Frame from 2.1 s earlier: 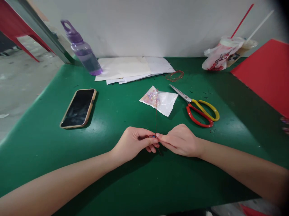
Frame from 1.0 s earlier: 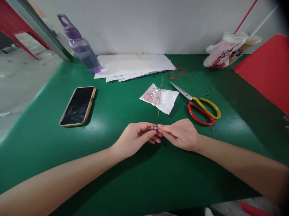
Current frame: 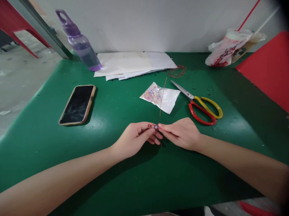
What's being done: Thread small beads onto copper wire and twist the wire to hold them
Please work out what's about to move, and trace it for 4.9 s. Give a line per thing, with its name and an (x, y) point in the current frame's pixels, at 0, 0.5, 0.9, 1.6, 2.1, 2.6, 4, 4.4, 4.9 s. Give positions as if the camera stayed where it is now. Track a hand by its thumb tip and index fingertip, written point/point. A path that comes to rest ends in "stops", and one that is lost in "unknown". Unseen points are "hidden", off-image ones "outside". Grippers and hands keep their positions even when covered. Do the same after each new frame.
copper wire with small beads: (155, 127) (156, 127) (156, 128) (156, 127) (154, 133) (153, 130) (142, 122) stops
left hand: (157, 129)/(163, 133) (157, 130)/(163, 134) (157, 130)/(162, 135) (159, 134)/(161, 132) (160, 135)/(159, 135) (157, 131)/(157, 134) (145, 119)/(143, 122) stops
right hand: (162, 131)/(159, 128) (162, 132)/(159, 129) (162, 133)/(159, 130) (161, 131)/(159, 128) (164, 136)/(159, 134) (163, 134)/(161, 132) (168, 119)/(165, 119) (171, 120)/(167, 119) (170, 124)/(166, 119)

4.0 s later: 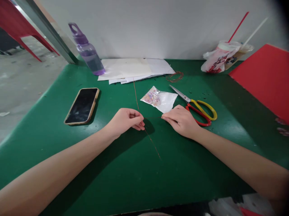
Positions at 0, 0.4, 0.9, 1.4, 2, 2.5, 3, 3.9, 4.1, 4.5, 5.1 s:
copper wire with small beads: (143, 121) (141, 120) (142, 122) (148, 130) (155, 141) (154, 137) (155, 136) (154, 137) (153, 139) (154, 142) (155, 142)
left hand: (146, 118)/(144, 122) (145, 117)/(143, 121) (145, 119)/(144, 123) (151, 133)/(150, 135) (157, 143)/(156, 144) (157, 144)/(159, 137) (157, 140)/(157, 141) (156, 139)/(156, 142) (156, 142)/(156, 144) (156, 144)/(156, 146) (156, 145)/(157, 147)
right hand: (166, 118)/(163, 119) (168, 120)/(165, 119) (168, 123)/(165, 118) (167, 123)/(164, 125) (158, 144)/(161, 146) (160, 142)/(162, 144) (159, 138)/(160, 143) (163, 140)/(159, 143) (163, 142)/(159, 146) (161, 146)/(160, 149) (162, 148)/(159, 149)

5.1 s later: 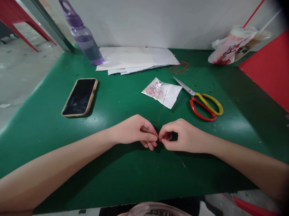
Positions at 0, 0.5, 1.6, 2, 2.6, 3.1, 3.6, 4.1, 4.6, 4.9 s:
copper wire with small beads: (157, 137) (156, 133) (156, 134) (156, 134) (156, 137) (155, 136) (155, 133) (156, 128) (157, 126) (156, 122)
left hand: (158, 139)/(159, 141) (159, 135)/(158, 138) (158, 138)/(157, 139) (159, 138)/(157, 140) (158, 140)/(157, 142) (158, 141)/(157, 143) (159, 137)/(157, 139) (156, 120)/(160, 129) (158, 128)/(159, 129) (157, 122)/(158, 122)
right hand: (164, 143)/(161, 144) (161, 135)/(163, 136) (162, 136)/(157, 138) (162, 137)/(156, 138) (161, 139)/(162, 135) (160, 137)/(161, 137) (159, 133)/(161, 133) (161, 128)/(161, 127) (164, 125)/(162, 122) (165, 127)/(165, 124)

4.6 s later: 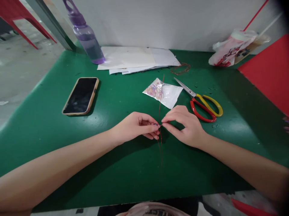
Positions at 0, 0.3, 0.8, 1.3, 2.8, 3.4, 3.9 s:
left hand: (160, 128)/(160, 129) (159, 122)/(159, 122) (160, 128)/(161, 120) (161, 123)/(161, 124) (158, 117)/(157, 119) (154, 113)/(157, 115) (155, 113)/(157, 117)
right hand: (166, 125)/(164, 122) (167, 127)/(167, 124) (163, 125)/(164, 125) (163, 125)/(161, 124) (161, 128)/(160, 129) (162, 126)/(162, 127) (162, 127)/(164, 129)

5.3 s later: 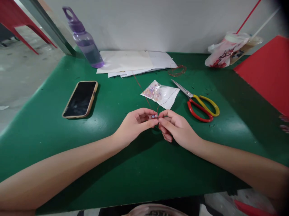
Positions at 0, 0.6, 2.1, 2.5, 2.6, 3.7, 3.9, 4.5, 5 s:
copper wire with small beads: (155, 116) (156, 117) (158, 121) (158, 123) stops
left hand: (158, 122)/(158, 115) (157, 122)/(157, 117) (157, 123)/(159, 125) (157, 124)/(159, 126) (158, 124)/(159, 127) (158, 127)/(158, 129) (158, 127)/(158, 129) (159, 124)/(158, 123) (157, 126)/(155, 124)
right hand: (160, 118)/(160, 121) (158, 122)/(156, 124) (161, 124)/(158, 121) (160, 124)/(158, 123) (160, 124)/(158, 122) (159, 124)/(157, 124) (160, 124)/(158, 124) (159, 126)/(159, 124) (160, 127)/(158, 123)

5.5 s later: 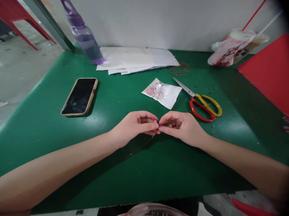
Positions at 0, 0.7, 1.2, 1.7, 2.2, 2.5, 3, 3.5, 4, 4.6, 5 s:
copper wire with small beads: (158, 124) (159, 129) (158, 129) (159, 133) (159, 134) (158, 132) (159, 136) (159, 133) (160, 130) (161, 133) (160, 133)
left hand: (160, 126)/(159, 122) (163, 131)/(161, 135) (161, 131)/(161, 136) (160, 133)/(161, 139) (160, 134)/(163, 138) (160, 133)/(160, 137) (162, 138)/(162, 141) (164, 135)/(161, 137) (161, 124)/(163, 136) (162, 133)/(163, 134) (161, 131)/(162, 134)
right hand: (161, 130)/(160, 125) (163, 135)/(161, 131) (163, 136)/(161, 130) (165, 139)/(165, 137) (165, 137)/(165, 137) (165, 135)/(165, 133) (162, 134)/(166, 129) (165, 131)/(162, 128) (166, 131)/(165, 131) (162, 137)/(166, 134) (161, 138)/(165, 133)

